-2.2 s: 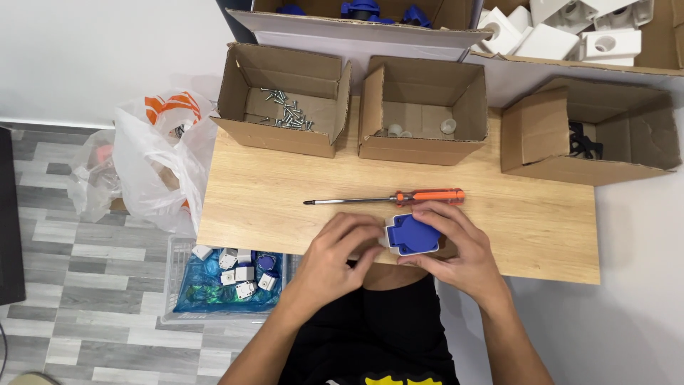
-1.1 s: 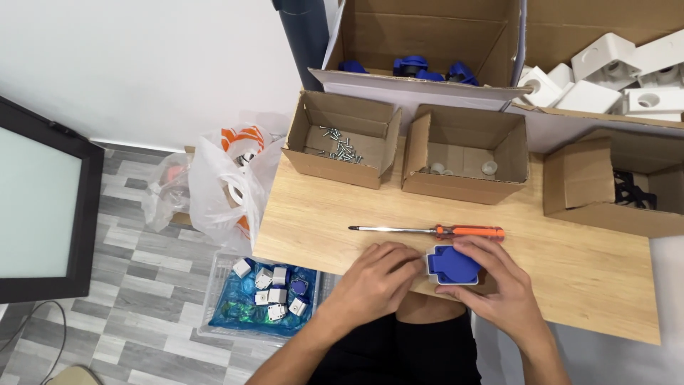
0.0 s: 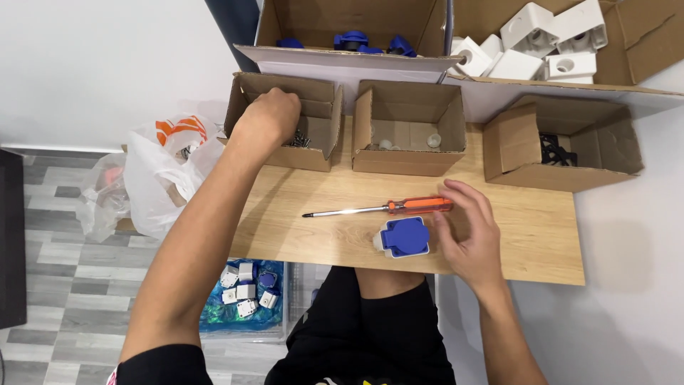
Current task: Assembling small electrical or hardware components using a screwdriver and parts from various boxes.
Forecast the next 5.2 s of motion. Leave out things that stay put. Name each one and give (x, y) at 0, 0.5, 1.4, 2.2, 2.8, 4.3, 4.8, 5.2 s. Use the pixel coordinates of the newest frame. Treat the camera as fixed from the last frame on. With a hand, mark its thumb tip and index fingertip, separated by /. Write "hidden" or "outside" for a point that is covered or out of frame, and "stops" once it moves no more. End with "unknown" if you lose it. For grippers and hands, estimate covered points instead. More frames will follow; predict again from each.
blue and white lidded socket: (406, 237) (406, 237) (406, 237) (406, 237) (406, 237) (407, 234) (410, 216) (407, 217)
orange-handled screwdriver: (397, 207) (414, 210) (557, 258) (448, 316) (409, 326) (583, 318) (579, 275) (523, 234)
small silver screw: hidden hidden hidden hidden (330, 245) (571, 160) (390, 241) (412, 233)
left hand: (278, 119)/(281, 120) (283, 123)/(288, 121) (293, 131)/(301, 131) (323, 235)/(320, 227) (335, 251)/(335, 240) (406, 262)/(405, 220) (409, 239)/(409, 206) (410, 243)/(404, 206)
right hand: (433, 215)/(440, 190) (434, 227)/(435, 206) (599, 295)/(594, 281) (464, 346)/(455, 301) (409, 337)/(402, 309) (578, 344)/(610, 339) outside/(665, 280) (593, 254)/(641, 219)

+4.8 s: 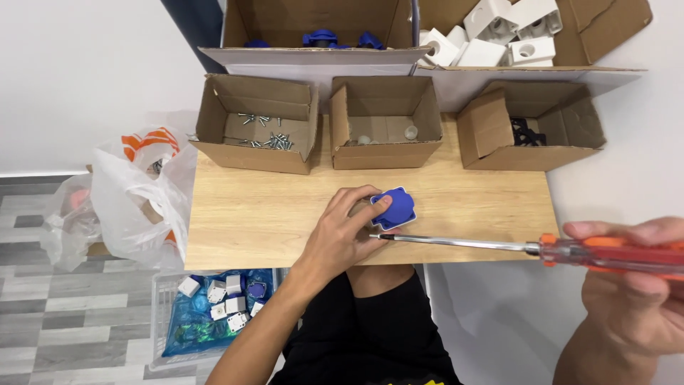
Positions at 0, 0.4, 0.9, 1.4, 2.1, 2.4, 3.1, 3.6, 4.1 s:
orange-handled screwdriver: (556, 250) (501, 215) (440, 220) (434, 217) (430, 213) (428, 212) (429, 213) (425, 212) (424, 209)
small silver screw: (375, 236) (395, 226) (386, 222) (387, 222) (388, 223) (389, 224) (394, 225) stops
right hand: (653, 273)/(632, 246) (567, 228)/(606, 190) (508, 230)/(512, 200) (452, 239)/(489, 204) (454, 233)/(470, 167) (439, 220)/(480, 169) (433, 224)/(472, 172) (431, 225)/(440, 178) (436, 218)/(444, 167)

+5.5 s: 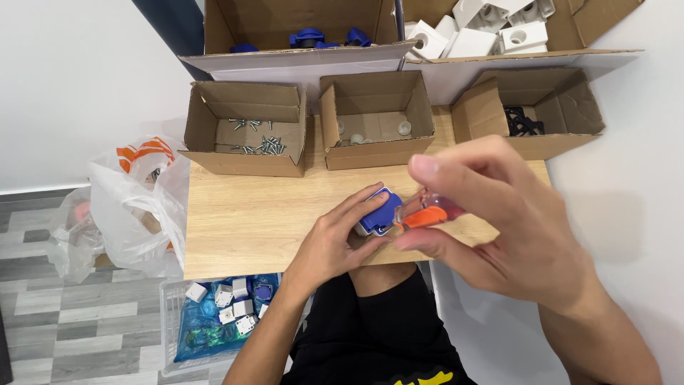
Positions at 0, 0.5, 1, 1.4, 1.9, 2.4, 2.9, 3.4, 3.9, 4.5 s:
orange-handled screwdriver: (410, 217) (406, 222) (411, 217) (409, 219) (400, 214) (402, 217) (417, 206) (422, 217) (491, 184) (303, 127)
right hand: (409, 234)/(422, 168) (394, 242)/(414, 184) (391, 238)/(416, 185) (423, 231)/(426, 177) (419, 223)/(407, 183) (413, 227)/(398, 189) (397, 211)/(431, 167) (414, 221)/(464, 162) (540, 200)/(534, 158) (321, 141)/(329, 123)

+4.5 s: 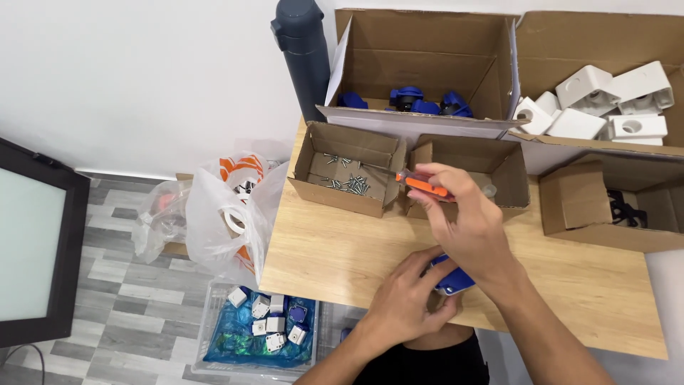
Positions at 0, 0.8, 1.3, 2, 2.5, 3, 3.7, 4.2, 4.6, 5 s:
blue and white lidded socket: (453, 276) (438, 266) stops
orange-handled screwdriver: (407, 179) (502, 260) (495, 325) (507, 336) outside outside outside outside (574, 370) (622, 341)
small silver screw: (449, 290) (429, 281) stops
small silver screw: (359, 164) (383, 201) (380, 292) (372, 300) (391, 326) outside outside (460, 384) (436, 352) (465, 297)
left hand: (455, 293)/(457, 258) (371, 283)/(372, 256) (388, 300)/(397, 278) (382, 307)/(381, 293) (400, 331)/(405, 324) outside outside outside/(459, 381) (443, 376)/(440, 347) (446, 363)/(444, 351)
right hand: (419, 193)/(434, 180) (528, 285)/(577, 287) (527, 344)/(546, 331) (543, 356)/(571, 345) outside outside outside outside outside (654, 370)/outside

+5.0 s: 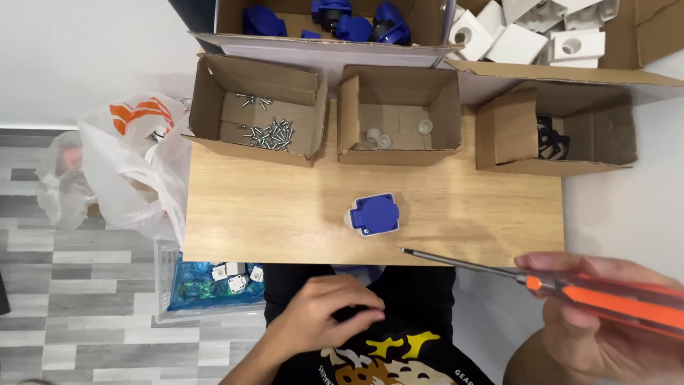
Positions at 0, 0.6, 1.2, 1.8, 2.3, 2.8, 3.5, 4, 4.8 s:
orange-handled screwdriver: (540, 282) (466, 239) (466, 237) (468, 236) (475, 233) (474, 241) (470, 239) (466, 240) (457, 232)
small silver screw: (402, 250) (408, 224) (417, 224) (421, 230) (422, 229) (418, 228) (422, 227) (420, 226) (413, 225)
left hand: (383, 315)/(381, 304) (415, 234)/(402, 199) stops
right hand: (563, 307)/(595, 265) (505, 262)/(479, 208) (467, 269)/(539, 241) (493, 260)/(551, 232) (492, 265)/(562, 224) (459, 271)/(551, 235) (479, 273)/(552, 228) (467, 273)/(546, 234) (479, 250)/(506, 210)

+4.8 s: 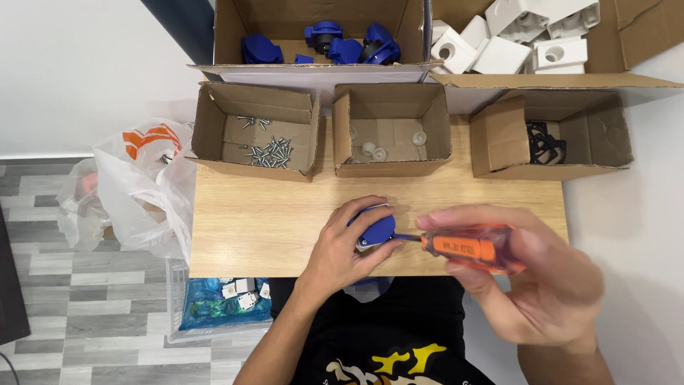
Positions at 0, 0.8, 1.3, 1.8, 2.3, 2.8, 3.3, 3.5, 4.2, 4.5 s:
right hand: (458, 258)/(477, 218) (429, 262)/(479, 236) (438, 268)/(453, 223) (445, 260)/(499, 238) (447, 264)/(495, 234) (448, 272)/(500, 233) (453, 270)/(501, 222) (430, 274)/(483, 216) (420, 291)/(485, 241) (443, 282)/(465, 225)

